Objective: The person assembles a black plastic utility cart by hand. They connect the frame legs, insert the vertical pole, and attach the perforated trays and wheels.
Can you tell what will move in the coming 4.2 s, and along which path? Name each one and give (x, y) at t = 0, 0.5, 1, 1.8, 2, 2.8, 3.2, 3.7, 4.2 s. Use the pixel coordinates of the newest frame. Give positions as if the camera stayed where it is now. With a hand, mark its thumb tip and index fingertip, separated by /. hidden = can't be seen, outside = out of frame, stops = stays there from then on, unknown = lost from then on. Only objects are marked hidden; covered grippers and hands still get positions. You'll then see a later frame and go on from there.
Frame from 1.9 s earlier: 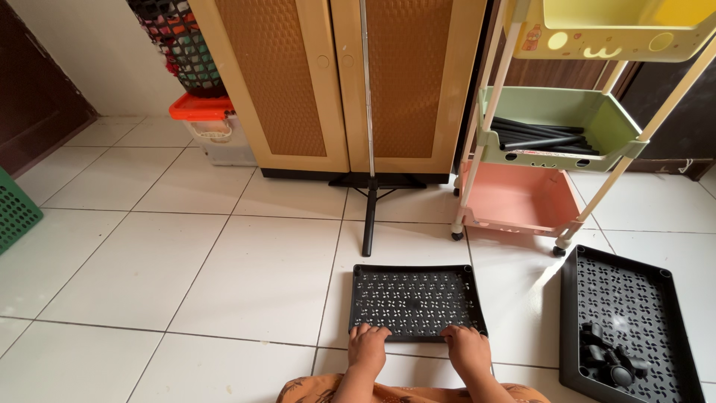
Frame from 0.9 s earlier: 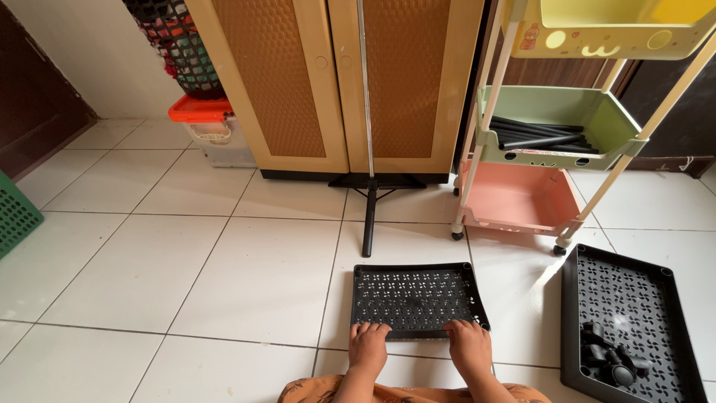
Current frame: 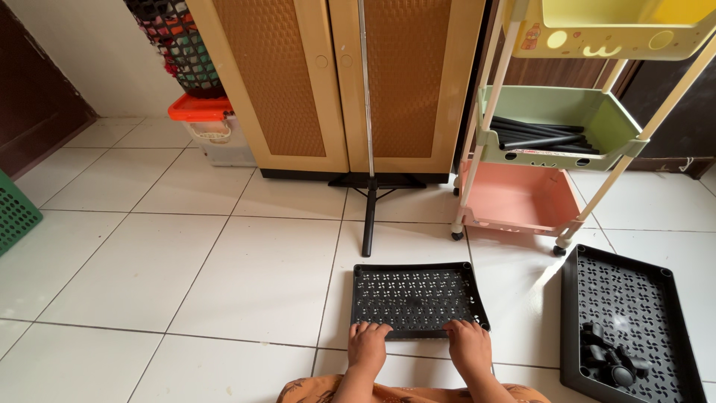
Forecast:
black perforated tray: (629, 324) (629, 324) (629, 324) (629, 324) (629, 324) (629, 329) (594, 318) (447, 280) (382, 266)
bunch of black caster wheels: (610, 356) (610, 356) (610, 356) (610, 356) (610, 356) (610, 356) (589, 361) (468, 327) (415, 306)
left hand: (377, 336)/(389, 329) (377, 335)/(390, 328) (378, 334)/(390, 328) (378, 333)/(390, 325) (391, 332)/(400, 325) (561, 343)/(572, 342) (526, 311)/(525, 308) (397, 280)/(410, 299) (368, 290)/(363, 288)
right hand: (450, 330)/(446, 328) (451, 330)/(447, 328) (451, 330)/(446, 327) (457, 331)/(451, 316) (497, 322)/(493, 307) (691, 389)/(697, 400) (671, 360)/(677, 369) (513, 290)/(520, 289) (429, 283)/(438, 264)

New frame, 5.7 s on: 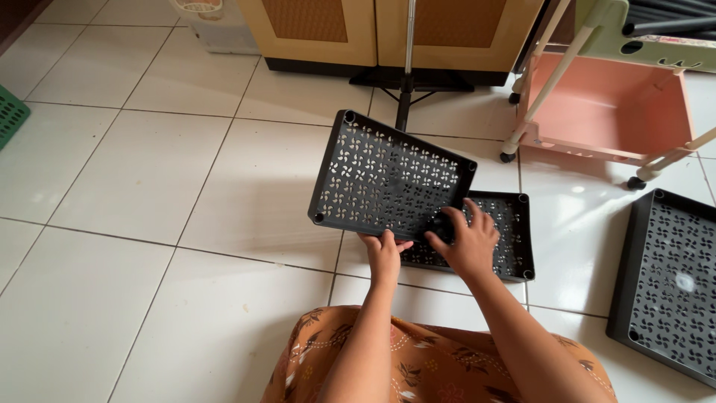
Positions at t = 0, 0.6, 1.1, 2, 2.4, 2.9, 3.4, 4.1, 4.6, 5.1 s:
black perforated tray: (390, 181) (390, 183) (385, 186) (369, 185) (365, 186) (358, 186) (348, 191) (308, 208) (292, 221) (290, 213)
bunch of black caster wheels: (446, 227) (447, 230) (464, 230) (472, 234) (461, 231) (472, 223) (565, 202) (582, 221) stops
left hand: (386, 231)/(358, 220) (383, 235)/(354, 223) (380, 233)/(365, 223) (370, 231)/(354, 224) (368, 234)/(353, 227) (361, 234)/(341, 227) (357, 233)/(341, 225) (317, 233)/(318, 241) (320, 240)/(332, 240) (463, 208)/(469, 200)
right hand: (433, 238)/(448, 214) (431, 243)/(448, 229) (446, 234)/(460, 222) (459, 236)/(481, 218) (449, 253)/(463, 207) (459, 234)/(469, 210) (544, 207)/(565, 193) (445, 262)/(458, 238) (457, 280)/(431, 260) (492, 220)/(507, 185)

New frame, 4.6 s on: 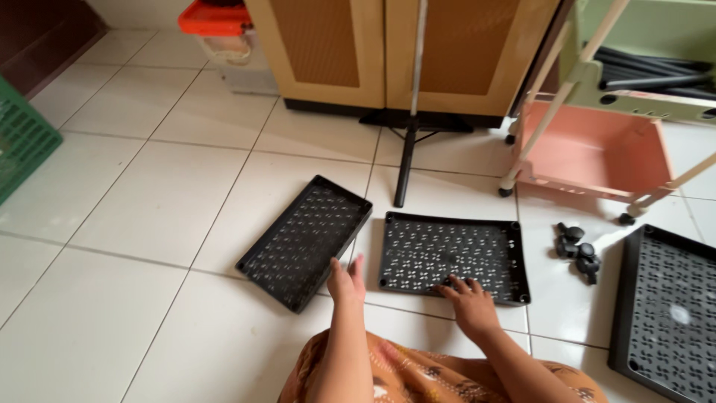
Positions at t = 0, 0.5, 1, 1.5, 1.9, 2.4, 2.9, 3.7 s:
short black pole: (656, 82) (656, 82) (656, 82) (655, 70) (600, 105) (421, 226) (396, 247) (393, 255)
left hand: (332, 260)/(343, 261) (469, 232)/(475, 224) (641, 92)/(649, 78) (643, 75)/(634, 70) (567, 141)/(561, 127) (423, 250)/(418, 235) (406, 271)/(395, 248) (403, 272)/(398, 263)
right hand: (463, 304)/(438, 283) (497, 245)/(511, 213) (665, 133)/(691, 88) (663, 141)/(688, 92) (549, 216)/(588, 170) (455, 312)/(451, 285) (463, 321)/(455, 293) (467, 325)/(456, 293)

